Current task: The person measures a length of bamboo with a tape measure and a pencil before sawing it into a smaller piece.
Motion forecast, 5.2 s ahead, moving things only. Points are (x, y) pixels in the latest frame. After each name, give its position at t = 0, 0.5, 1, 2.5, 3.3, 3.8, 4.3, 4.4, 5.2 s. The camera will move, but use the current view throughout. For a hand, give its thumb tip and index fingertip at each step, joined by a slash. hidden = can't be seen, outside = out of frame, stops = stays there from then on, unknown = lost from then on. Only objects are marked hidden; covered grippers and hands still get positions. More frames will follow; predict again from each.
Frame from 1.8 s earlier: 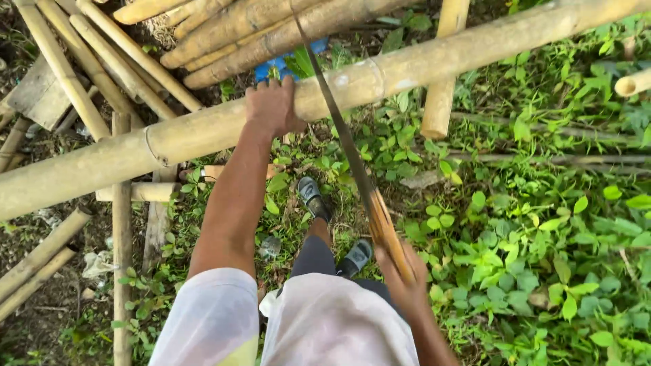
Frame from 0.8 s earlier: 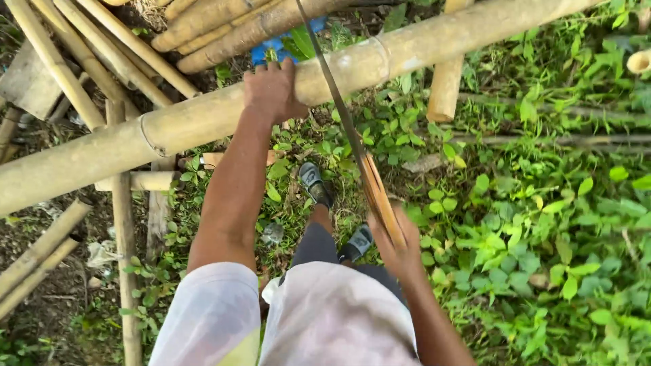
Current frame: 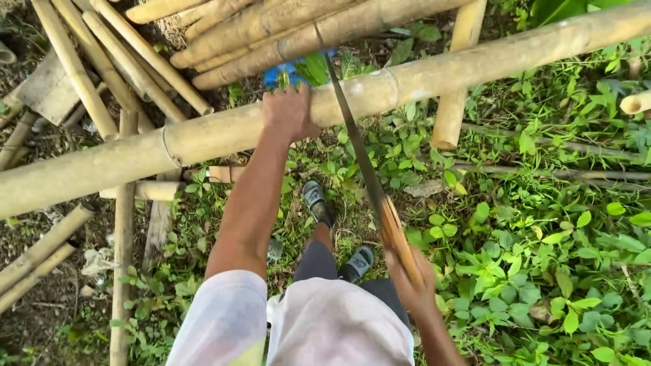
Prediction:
hand saw with wooden handle: (368, 178) (379, 193) (382, 209) (380, 211) (343, 118) (342, 119) (345, 133) (349, 150) (364, 191)
long thick bamboo pole: (332, 104) (330, 104) (330, 106) (330, 100) (327, 106) (326, 108) (326, 105) (322, 101) (317, 102)
left hand: (317, 137)/(301, 87) (319, 135)/(300, 92) (317, 136)/(299, 85) (314, 135)/(299, 92) (315, 139)/(296, 95) (314, 141)/(296, 95) (311, 137)/(294, 93) (310, 136)/(293, 92) (307, 138)/(288, 96)
right hand: (387, 254)/(392, 253) (399, 263)/(400, 258) (400, 281)/(403, 280) (399, 299)/(401, 284) (365, 207)/(372, 213) (366, 212)/(372, 220) (365, 228)/(368, 229) (371, 248)/(375, 249) (385, 270)/(389, 269)

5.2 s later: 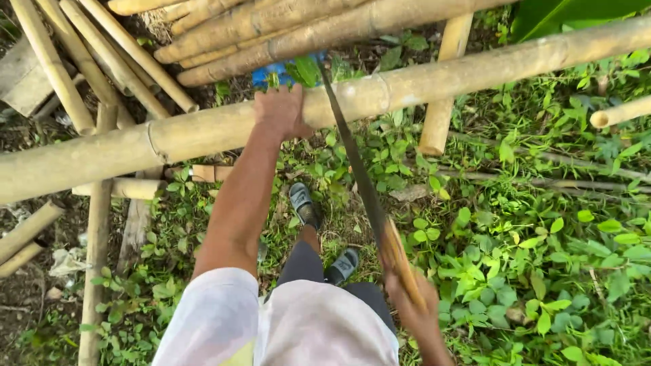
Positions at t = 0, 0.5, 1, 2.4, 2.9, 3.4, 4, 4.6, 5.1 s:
hand saw with wooden handle: (369, 195) (377, 219) (383, 212) (372, 199) (373, 183) (366, 157) (374, 188) (389, 228) (375, 186)
long thick bamboo pole: (325, 105) (331, 104) (333, 103) (332, 106) (336, 103) stops
left hand: (313, 140)/(296, 97) (314, 136)/(300, 87) (316, 137)/(301, 89) (317, 140)/(301, 92) (320, 137)/(306, 88) stops
right hand: (389, 274)/(392, 273) (392, 289)/(395, 287) (399, 289)/(401, 285) (390, 283)/(392, 274) (393, 270)/(396, 260) (386, 251)/(391, 254) (392, 270)/(396, 264) (405, 306)/(407, 298) (396, 271)/(398, 262)

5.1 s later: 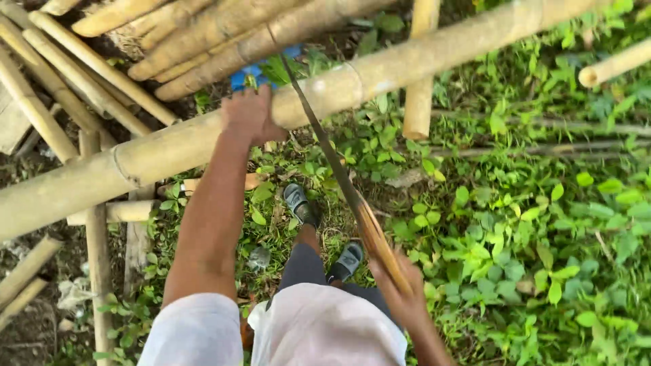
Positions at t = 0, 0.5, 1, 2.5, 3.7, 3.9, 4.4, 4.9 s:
hand saw with wooden handle: (344, 183) (309, 116) (296, 99) (370, 229) (357, 204) (317, 113) (325, 136) (336, 163)
long thick bamboo pole: (296, 105) (295, 109) (291, 108) (305, 109) stops
left hand: (282, 138)/(263, 93) (287, 142)/(263, 99) (283, 144)/(260, 99) (290, 144)/(270, 100) stops
right hand: (375, 264)/(376, 255) (339, 197)/(343, 200) (329, 185)/(334, 190) (396, 304)/(398, 294) (384, 277)/(388, 276) (342, 191)/(348, 197) (353, 212)/(360, 215) (363, 236)/(368, 241)

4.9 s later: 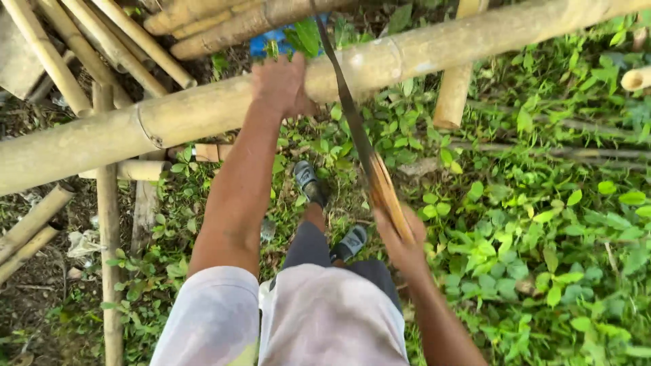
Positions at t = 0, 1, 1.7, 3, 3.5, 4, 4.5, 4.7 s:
hand saw with wooden handle: (359, 137) (389, 217) (371, 156) (353, 79) (359, 118) (383, 169) (404, 214) (367, 106)
long thick bamboo pole: (330, 77) (338, 78) (339, 76) (339, 70) (336, 72) (340, 75) (340, 83) (348, 85)
left hand: (316, 114)/(295, 65) (316, 115)/(300, 63) (322, 117)/(303, 67) (323, 111)/(304, 61) (318, 110)/(300, 63) (324, 110)/(302, 70) (321, 114)/(305, 72) (330, 118)/(312, 77)
right hand: (379, 216)/(382, 221) (400, 276)/(402, 269) (387, 235)/(390, 232) (367, 160)/(373, 169) (378, 200)/(381, 200) (403, 244)/(407, 245) (433, 307)/(435, 291) (390, 179)/(392, 187)

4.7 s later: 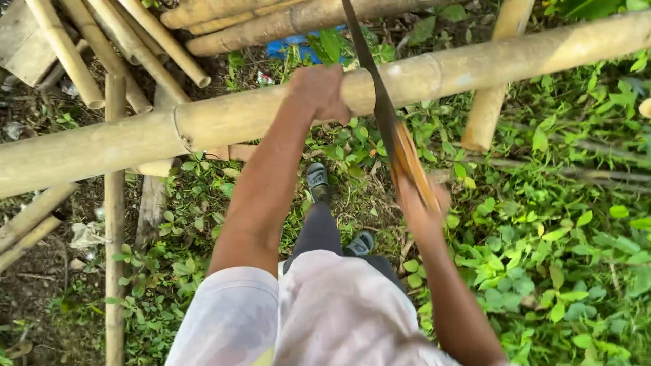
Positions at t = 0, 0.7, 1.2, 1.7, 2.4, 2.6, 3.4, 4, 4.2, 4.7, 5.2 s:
hand saw with wooden handle: (384, 112) (382, 84) (392, 115) (382, 83) (400, 125) (441, 227) (400, 107) (397, 126) (389, 96) (392, 76) (419, 161)
long thick bamboo pole: (364, 89) (363, 95) (371, 102) (363, 86) (367, 86) (367, 84) (372, 87) (367, 86) (362, 82) (371, 84) (366, 76)
left hand: (346, 122)/(328, 80) (345, 128)/(330, 90) (348, 126)/(335, 91) (318, 125)/(316, 69) (326, 127)/(321, 65) (325, 127)/(321, 66) (331, 127)/(327, 67) (325, 125)/(318, 68) (323, 123)/(316, 68) (330, 124)/(320, 78) (328, 117)/(316, 74)
right hand: (405, 187)/(407, 195) (400, 171)/(402, 181) (412, 194)/(415, 202) (393, 156)/(394, 166) (425, 218)/(422, 217) (475, 323)/(473, 311) (422, 186)/(424, 191) (423, 204)/(424, 210) (410, 180)/(412, 188) (409, 157)/(410, 163) (439, 219)/(439, 225)

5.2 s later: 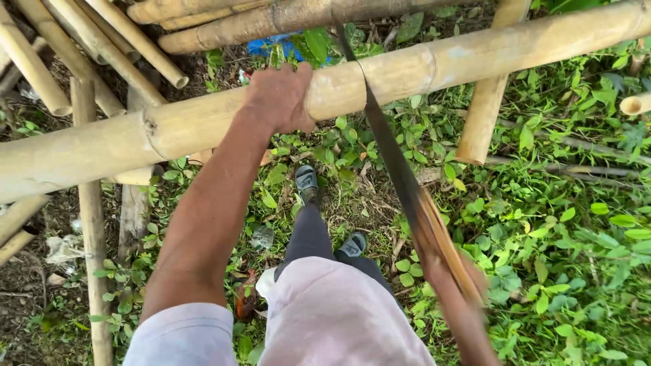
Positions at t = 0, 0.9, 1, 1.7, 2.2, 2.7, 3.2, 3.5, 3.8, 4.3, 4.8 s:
hand saw with wooden handle: (400, 173) (430, 238) (405, 183) (387, 123) (398, 188) (437, 270) (373, 105) (432, 262) (372, 84) (383, 134) (410, 212)
long thick bamboo pole: (346, 88) (350, 98) (350, 100) (358, 107) (346, 99) (350, 104) (347, 103) (346, 101) (351, 92) (349, 92) (345, 88)
left hand: (309, 129)/(296, 86) (309, 140)/(304, 99) (310, 141)/(303, 100) (319, 145)/(311, 103) (304, 140)/(300, 95) (308, 144)/(308, 99) (307, 147)/(302, 85) (306, 141)/(302, 82) (308, 139)/(304, 81) (306, 133)/(303, 78) (302, 131)/(300, 75)
right hand: (420, 231)/(420, 237) (441, 279)/(442, 283) (425, 240)/(427, 247) (407, 201)/(408, 207) (417, 259)/(418, 254) (443, 294)/(446, 298) (393, 186)/(395, 188) (458, 337)/(462, 319) (385, 159)/(387, 166) (405, 199)/(406, 206) (440, 291)/(440, 282)

